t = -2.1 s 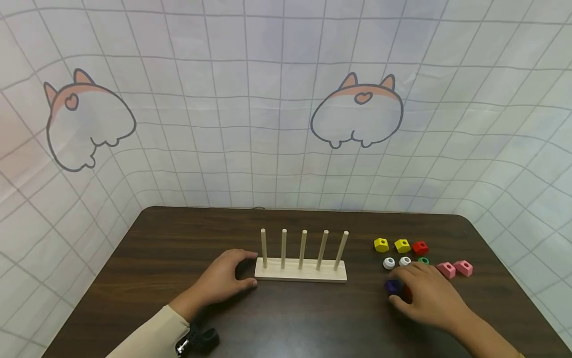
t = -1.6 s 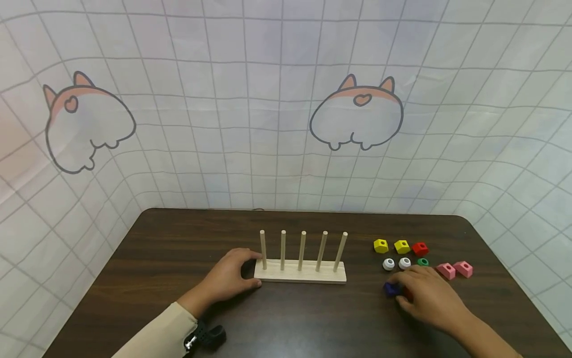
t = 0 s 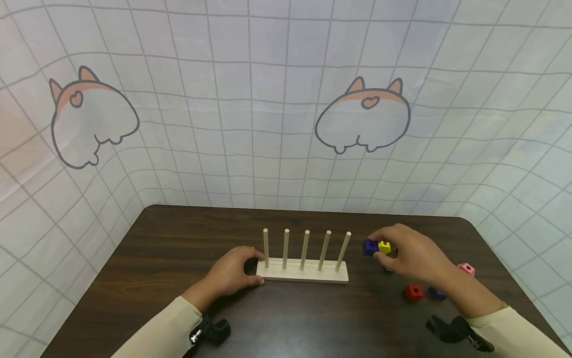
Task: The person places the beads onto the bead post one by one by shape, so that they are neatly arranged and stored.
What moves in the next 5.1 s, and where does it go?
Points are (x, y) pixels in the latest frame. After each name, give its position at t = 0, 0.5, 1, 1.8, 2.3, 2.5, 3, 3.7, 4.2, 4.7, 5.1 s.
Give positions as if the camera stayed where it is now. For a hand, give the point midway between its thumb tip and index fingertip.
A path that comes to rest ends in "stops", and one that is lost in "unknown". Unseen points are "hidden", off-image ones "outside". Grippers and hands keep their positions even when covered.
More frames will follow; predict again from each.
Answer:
purple square bead: (370, 247) (369, 235) (360, 229) (345, 223) (330, 225) (324, 225) (309, 226) (289, 225) (276, 226) (268, 225) (265, 226)
right hand: (368, 246) (368, 235) (359, 227) (345, 223) (332, 225) (325, 225) (311, 226) (292, 224) (279, 225) (271, 224) (267, 226)

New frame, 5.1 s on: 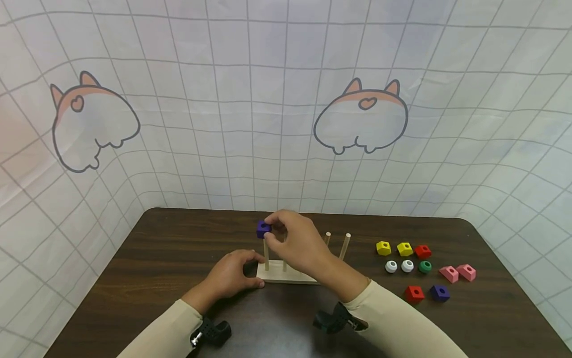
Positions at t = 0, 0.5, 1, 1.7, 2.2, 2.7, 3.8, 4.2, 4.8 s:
purple square bead: (264, 229) (264, 236) (265, 245) (266, 262) (267, 266) stops
right hand: (266, 228) (267, 233) (273, 233) (272, 249) (272, 252) (280, 260) (352, 275) (384, 275) (398, 288)

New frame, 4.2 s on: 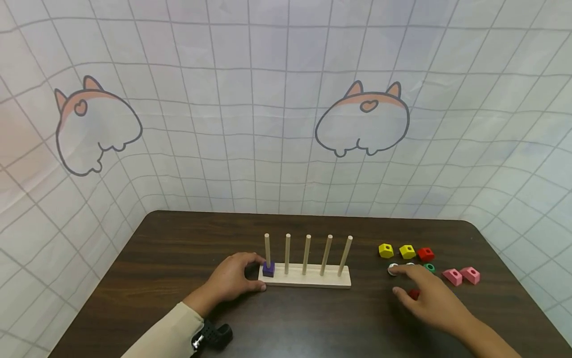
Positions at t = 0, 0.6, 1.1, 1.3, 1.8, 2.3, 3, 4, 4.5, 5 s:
red square bead: (415, 295) (415, 296) (405, 295) (397, 292) (382, 274) (373, 257) (366, 238) (345, 234) (331, 233) (320, 233)
right hand: (386, 278) (401, 291) (395, 293) (389, 290) (374, 273) (366, 254) (360, 236) (339, 233) (327, 232) (315, 232)

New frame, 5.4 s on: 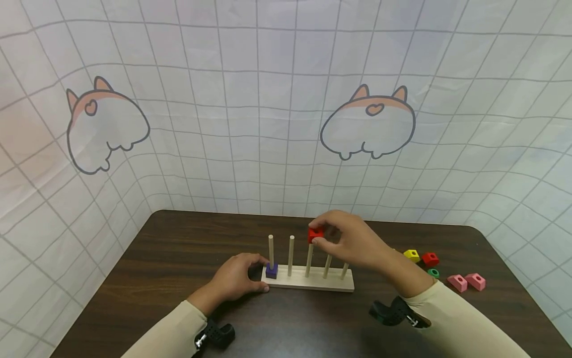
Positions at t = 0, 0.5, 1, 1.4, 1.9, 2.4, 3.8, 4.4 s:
red square bead: (316, 236) (306, 235) (296, 232) (285, 231) (273, 231) (269, 233) (270, 263) (271, 266)
right hand: (311, 234) (300, 234) (291, 232) (280, 231) (269, 231) (266, 232) (279, 245) (281, 256)

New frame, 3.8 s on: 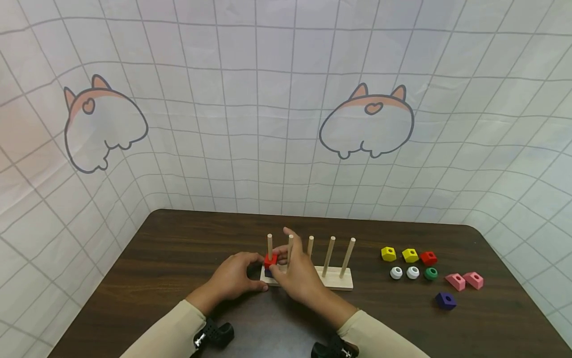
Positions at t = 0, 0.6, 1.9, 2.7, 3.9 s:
purple square bead: (445, 300) (445, 300) (445, 300) (445, 300) (421, 289)
right hand: (278, 243) (280, 254) (376, 274) (424, 285) (410, 287)

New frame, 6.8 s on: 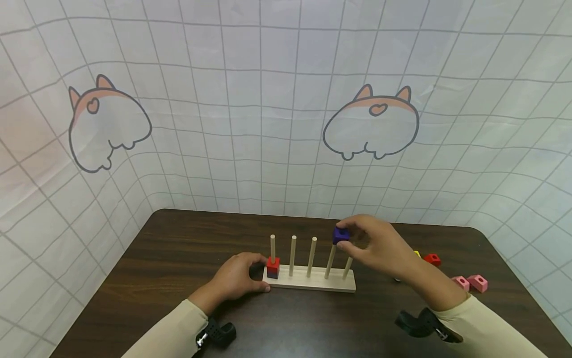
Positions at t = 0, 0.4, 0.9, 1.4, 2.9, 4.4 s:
purple square bead: (341, 236) (330, 236) (317, 235) (307, 234) (274, 234) (272, 249)
right hand: (336, 236) (324, 236) (313, 235) (303, 234) (272, 233) (279, 236)

